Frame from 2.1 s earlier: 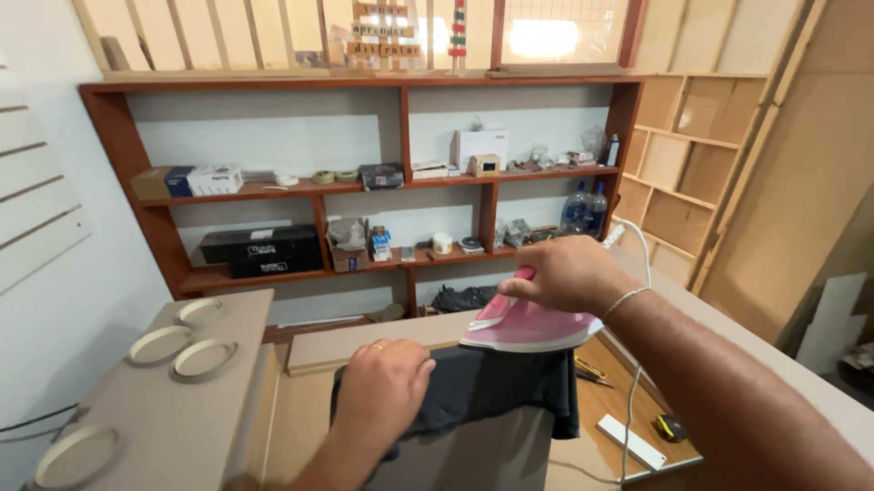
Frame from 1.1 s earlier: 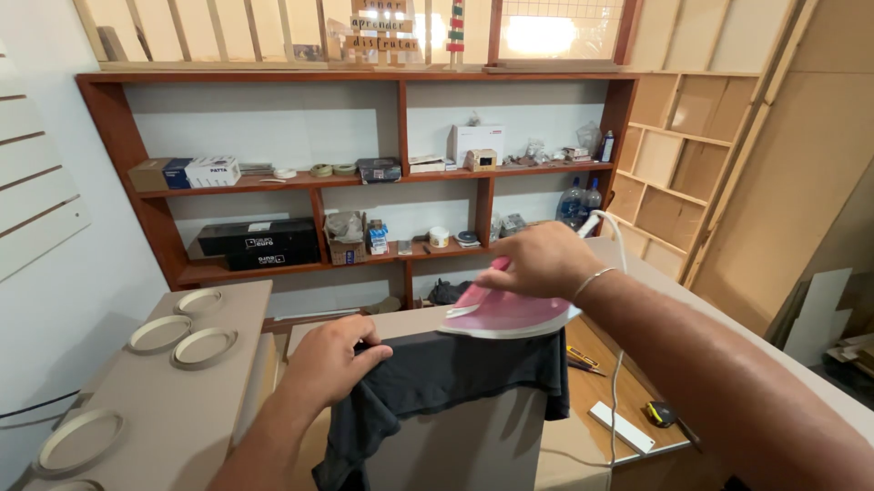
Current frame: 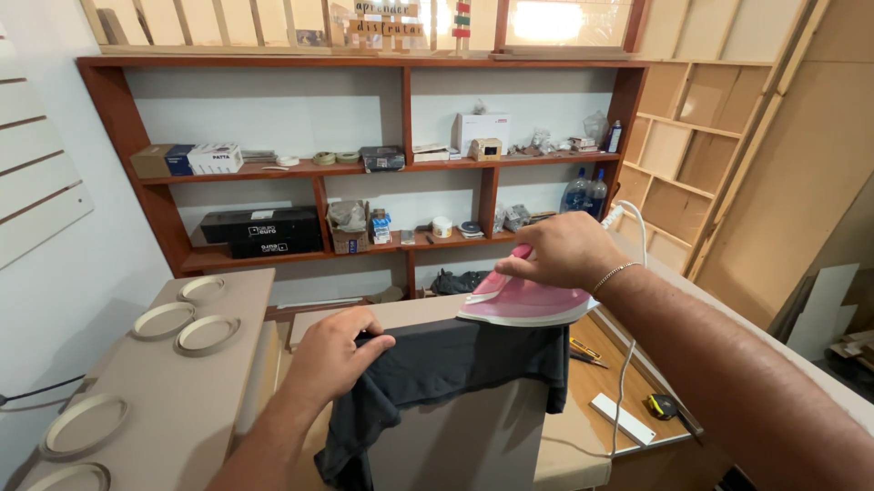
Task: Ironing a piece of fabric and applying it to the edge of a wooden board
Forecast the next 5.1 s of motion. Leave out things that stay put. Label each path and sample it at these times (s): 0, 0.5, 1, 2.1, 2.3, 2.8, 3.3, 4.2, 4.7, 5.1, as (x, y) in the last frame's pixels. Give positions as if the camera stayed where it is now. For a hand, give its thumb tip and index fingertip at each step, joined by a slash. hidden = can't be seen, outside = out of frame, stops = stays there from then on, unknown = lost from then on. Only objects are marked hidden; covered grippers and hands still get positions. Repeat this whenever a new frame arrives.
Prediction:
pink and white clothes iron: (529, 296) (511, 296) (500, 297) stops
left hand: (390, 339)/(375, 342) (390, 338)/(376, 342) (390, 337)/(381, 339) (395, 340)/(386, 335) (396, 341)/(383, 336) (397, 343)/(392, 332) stops
right hand: (496, 267)/(536, 262) (479, 266)/(519, 262) (466, 268)/(508, 263) stops

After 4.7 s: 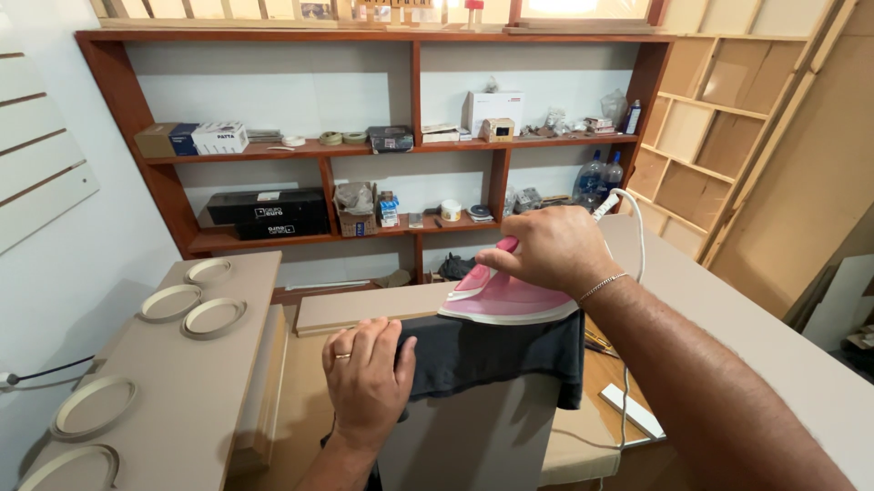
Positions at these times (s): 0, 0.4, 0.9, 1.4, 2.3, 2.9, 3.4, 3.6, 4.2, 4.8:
pink and white clothes iron: (512, 292) (512, 292) (512, 291) (512, 292) (511, 292) (511, 292) (511, 291) (511, 291) (506, 292) (467, 298)
right hand: (479, 256)/(524, 251) (481, 256)/(523, 250) (480, 256)/(524, 251) (481, 256)/(524, 251) (481, 255)/(524, 251) (480, 255)/(525, 250) (479, 255)/(524, 250) (480, 255)/(524, 249) (472, 254)/(518, 254) (427, 260)/(475, 259)

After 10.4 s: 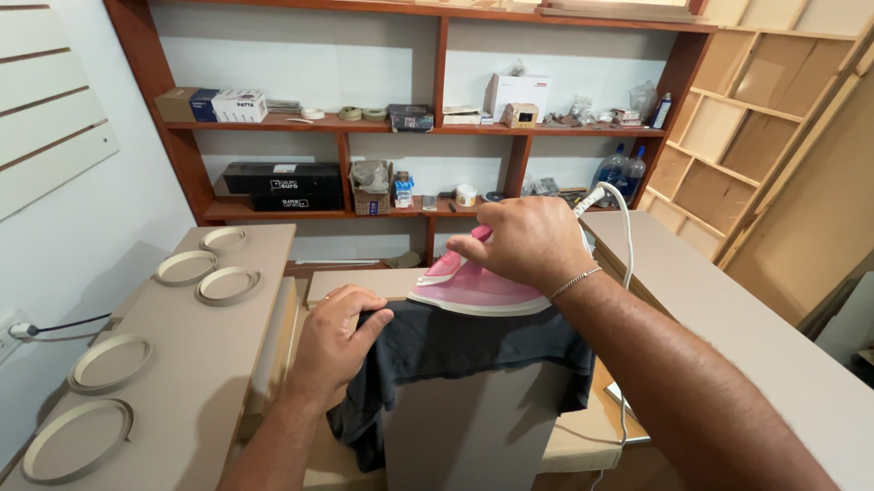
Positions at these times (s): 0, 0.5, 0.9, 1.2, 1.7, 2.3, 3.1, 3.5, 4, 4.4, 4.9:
pink and white clothes iron: (485, 282) (485, 283) (486, 283) (503, 282) (557, 275) (435, 285) (403, 288) (398, 289) stops
left hand: (393, 310)/(384, 309) (393, 311)/(385, 309) (395, 310)/(384, 310) (393, 312)/(386, 310) (392, 312)/(386, 308) (366, 337)/(356, 307) (375, 338)/(369, 321) (380, 334)/(378, 327) (382, 335)/(378, 333) (419, 341)/(376, 318) (418, 342)/(376, 316)
right hand: (455, 244)/(490, 235) (453, 242)/(489, 234) (455, 244)/(491, 236) (471, 246)/(507, 241) (528, 239)/(565, 236) (404, 247)/(445, 240) (363, 246)/(413, 246) (355, 247)/(408, 247) stops

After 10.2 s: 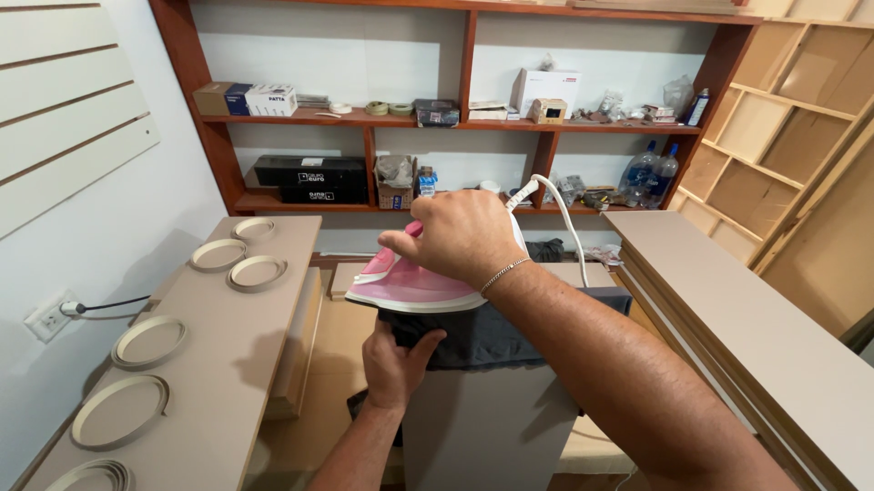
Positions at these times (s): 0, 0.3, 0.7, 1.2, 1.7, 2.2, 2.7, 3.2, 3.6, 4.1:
pink and white clothes iron: (425, 278) (424, 278) (424, 277) (425, 277) (485, 272) (425, 280) (447, 280) (544, 272) (507, 274) (412, 282)
right hand: (381, 238)/(434, 237) (383, 238)/(433, 239) (381, 237)/(433, 238) (381, 238)/(433, 239) (448, 236)/(493, 234) (383, 240)/(434, 239) (406, 240)/(457, 239) (511, 236)/(553, 233) (471, 237)/(518, 239) (373, 243)/(426, 242)

